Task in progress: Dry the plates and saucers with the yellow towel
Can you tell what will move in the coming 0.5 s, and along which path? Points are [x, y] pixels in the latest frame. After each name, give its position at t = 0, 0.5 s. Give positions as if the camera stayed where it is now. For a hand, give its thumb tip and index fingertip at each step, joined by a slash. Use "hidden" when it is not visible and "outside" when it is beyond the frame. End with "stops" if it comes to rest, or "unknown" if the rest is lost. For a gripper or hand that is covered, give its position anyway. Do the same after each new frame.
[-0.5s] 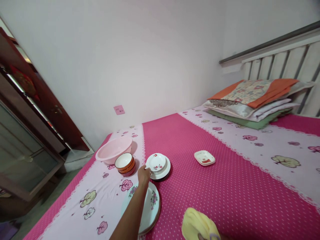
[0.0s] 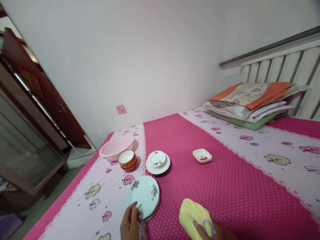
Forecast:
left hand: [137, 205]/[137, 203] [120, 218]/[120, 213]

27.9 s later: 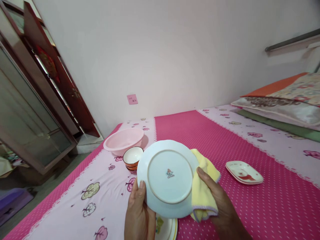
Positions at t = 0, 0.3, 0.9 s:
left hand: [145, 180]/[138, 171] [143, 178]/[143, 168] [151, 181]/[142, 168]

